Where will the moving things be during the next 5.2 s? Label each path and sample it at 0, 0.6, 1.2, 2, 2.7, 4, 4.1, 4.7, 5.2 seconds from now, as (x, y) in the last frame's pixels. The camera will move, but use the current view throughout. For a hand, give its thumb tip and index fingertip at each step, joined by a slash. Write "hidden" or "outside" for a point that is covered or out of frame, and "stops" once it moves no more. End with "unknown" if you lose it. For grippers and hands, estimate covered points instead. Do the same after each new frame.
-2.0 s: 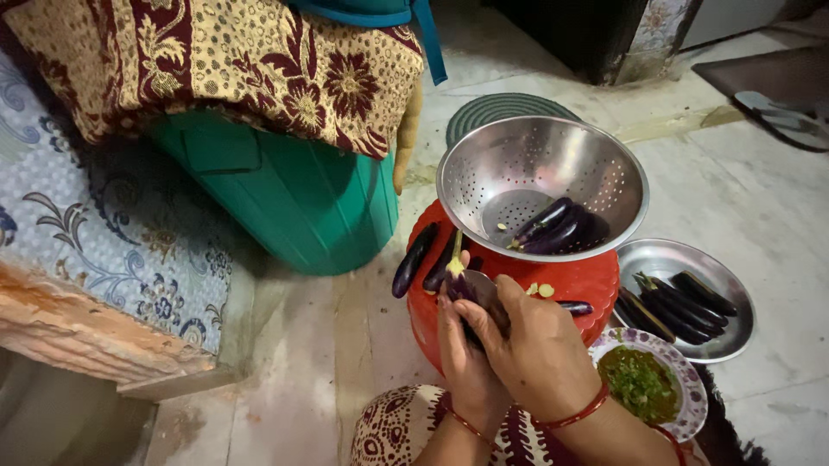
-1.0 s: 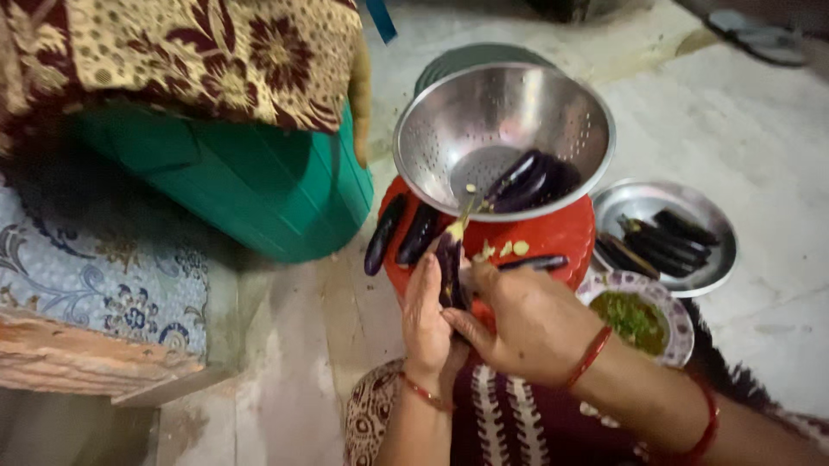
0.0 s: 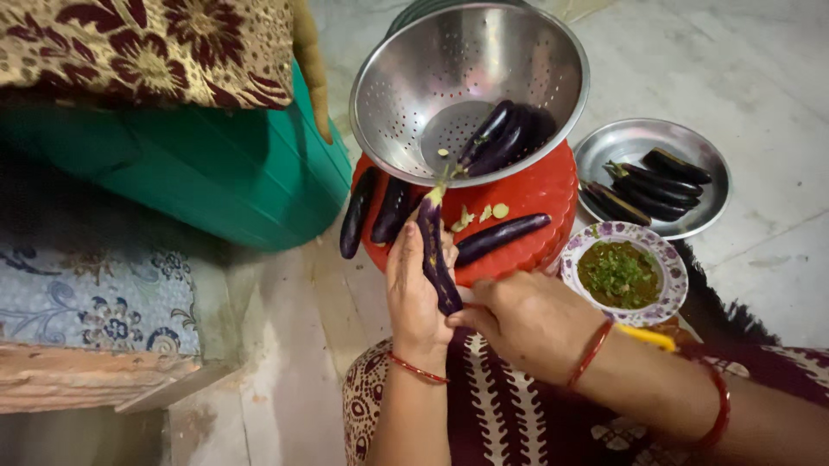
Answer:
yellow-handled knife: (563, 316) (585, 317) (612, 310) (550, 263) (539, 258) (579, 284) (557, 292) (557, 304) (555, 309)
slender purple eggplant with long stem: (434, 252) (443, 247) (445, 240) (443, 237) (463, 245) (443, 240) (442, 242) (448, 235) (449, 240)
left hand: (405, 226)/(432, 208) (425, 223)/(417, 188) (430, 232)/(423, 195) (447, 236)/(428, 198) (474, 257)/(439, 183) (448, 239)/(434, 211) (445, 237)/(435, 211) (464, 239)/(450, 208) (454, 251)/(453, 217)
right hand: (458, 318)/(478, 307) (479, 298)/(512, 293) (498, 279)/(529, 275) (493, 263)/(497, 261) (500, 251)/(509, 266) (539, 235)/(531, 242) (526, 267)/(517, 253) (497, 298)/(480, 239) (493, 299)/(483, 240)

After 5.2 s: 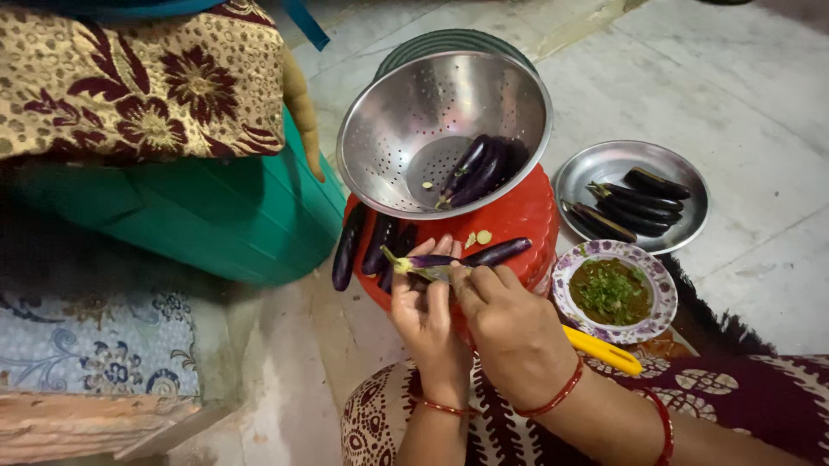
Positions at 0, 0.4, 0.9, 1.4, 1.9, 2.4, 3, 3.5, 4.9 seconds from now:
yellow-handled knife: (534, 318) (536, 315) (561, 316) (609, 318) (549, 270) (529, 260) (538, 254) (526, 274) (568, 306)
slender purple eggplant with long stem: (430, 265) (433, 263) (436, 263) (437, 268) (445, 269) (458, 274) (467, 273) (454, 258) (440, 262)
left hand: (436, 275)/(432, 243) (427, 261)/(424, 240) (425, 265)/(422, 240) (420, 266)/(416, 239) (429, 266)/(416, 233) (439, 272)/(414, 227) (457, 268)/(441, 218) (469, 266)/(429, 222) (432, 259)/(426, 224)
right hand: (475, 316)/(459, 262) (473, 312)/(458, 263) (495, 306)/(476, 262) (530, 296)/(515, 277) (492, 289)/(497, 269) (484, 268)/(481, 260) (496, 268)/(490, 265) (490, 278)/(480, 262) (539, 269)/(531, 271)

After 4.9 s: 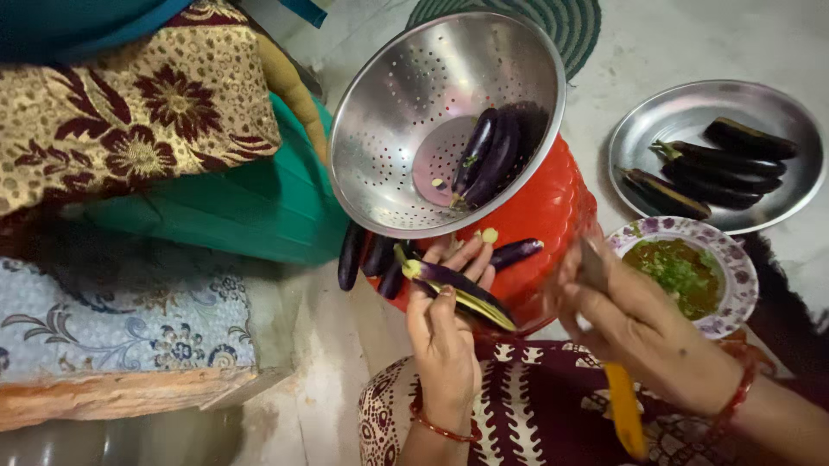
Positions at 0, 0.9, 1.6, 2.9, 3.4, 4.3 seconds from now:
yellow-handled knife: (609, 347) hidden (600, 355) (615, 346) (641, 368) (679, 385)
slender purple eggplant with long stem: (456, 290) (465, 304) (492, 301) (503, 298) (495, 301) (488, 290)
left hand: (446, 288)/(443, 245) (460, 287)/(456, 270) (490, 293)/(476, 249) (501, 293)/(484, 244) (487, 288)/(473, 243) (474, 280)/(453, 242)
right hand: (577, 299)/(568, 297) (661, 367)/(655, 334) (595, 363)/(550, 306) (592, 353)/(543, 284) (595, 368)/(559, 296) (617, 396)/(595, 321)

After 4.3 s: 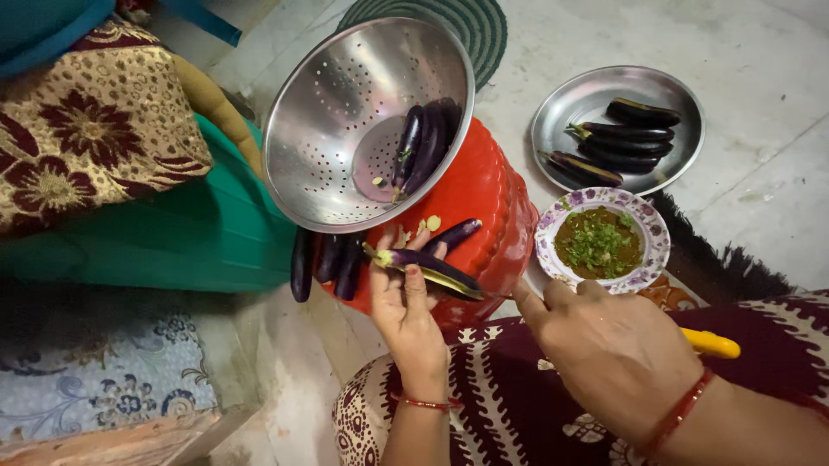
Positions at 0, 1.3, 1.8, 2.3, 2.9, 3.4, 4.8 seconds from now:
yellow-handled knife: (615, 324) (546, 270) (537, 273) (533, 299) (522, 287) (519, 288) (692, 159)
slender purple eggplant with long stem: (430, 271) (449, 279) (452, 272) (443, 276) (467, 282) (465, 281) (661, 159)
left hand: (412, 263)/(391, 231) (445, 280)/(399, 237) (462, 287)/(404, 231) (473, 302)/(405, 236) (478, 303)/(415, 232) (475, 306)/(430, 239) (318, 323)/(312, 274)
right hand: (564, 345)/(535, 280) (514, 290)/(512, 268) (506, 292)/(502, 276) (496, 307)/(493, 292) (490, 313)/(482, 299) (480, 316)/(466, 305) (657, 185)/(678, 173)

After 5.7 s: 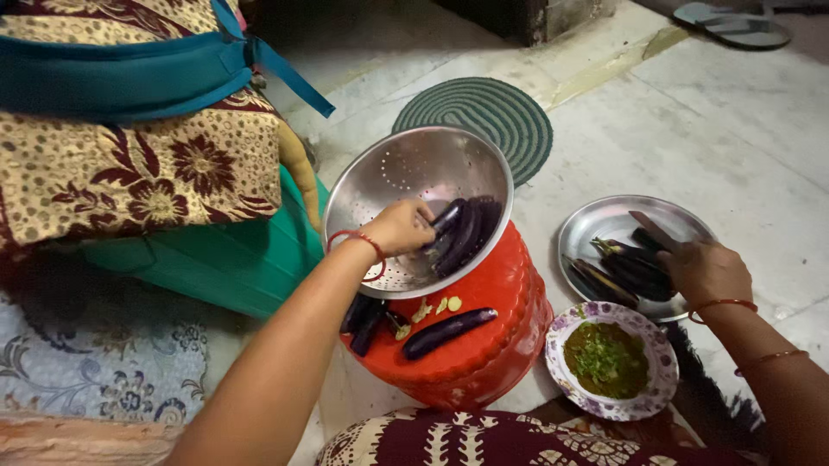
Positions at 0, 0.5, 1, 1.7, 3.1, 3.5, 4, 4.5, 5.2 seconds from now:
yellow-handled knife: (674, 246) (550, 234) (601, 258) (566, 402) (566, 365) (569, 370) (611, 404) (615, 413) (600, 400)
glossy dark purple eggplant: (446, 217) (437, 220) (514, 239) (513, 346) (498, 363) (513, 374) (512, 380) (514, 378) (513, 370)
left hand: (433, 235)/(428, 226) (400, 221)/(405, 219) (352, 219)/(344, 212) (490, 339)/(510, 308) (481, 333)/(504, 307) (493, 348)/(514, 318) (498, 354)/(517, 325) (503, 363)/(513, 329) (496, 344)/(514, 314)
right hand: (658, 254)/(674, 266) (492, 252)/(501, 216) (533, 272)/(535, 251) (548, 348)/(522, 381) (523, 363)/(550, 368) (510, 372)/(563, 370) (517, 372)/(564, 370) (520, 374)/(551, 374) (510, 392)/(541, 364)

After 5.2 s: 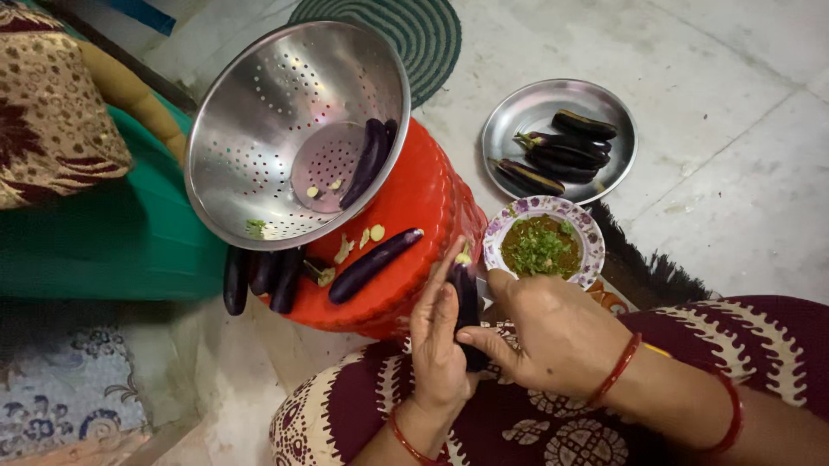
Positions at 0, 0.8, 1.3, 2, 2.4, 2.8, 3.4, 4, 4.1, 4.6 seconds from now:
yellow-handled knife: (563, 321) (545, 345) (541, 355) (577, 324) (589, 321) (510, 280) (513, 277) (508, 285) (506, 286) (501, 300)
glossy dark purple eggplant: (466, 311) (440, 296) (419, 293) (437, 279) (443, 276) (433, 283) (443, 287) (446, 290) (444, 289) (434, 293)
left hand: (442, 285)/(459, 245) (422, 273)/(434, 237) (389, 271)/(391, 231) (431, 276)/(381, 223) (431, 274)/(386, 221) (428, 277)/(393, 232) (444, 295)/(403, 224) (438, 280)/(402, 226) (433, 280)/(404, 228) (409, 272)/(414, 233)
right hand: (466, 335)/(496, 294) (453, 354)/(484, 337) (450, 353)/(477, 346) (517, 315)/(503, 299) (490, 309)/(503, 300) (467, 305)/(483, 288) (477, 292)/(480, 296) (473, 300)/(478, 307) (472, 301)/(474, 309) (470, 313)/(479, 313)

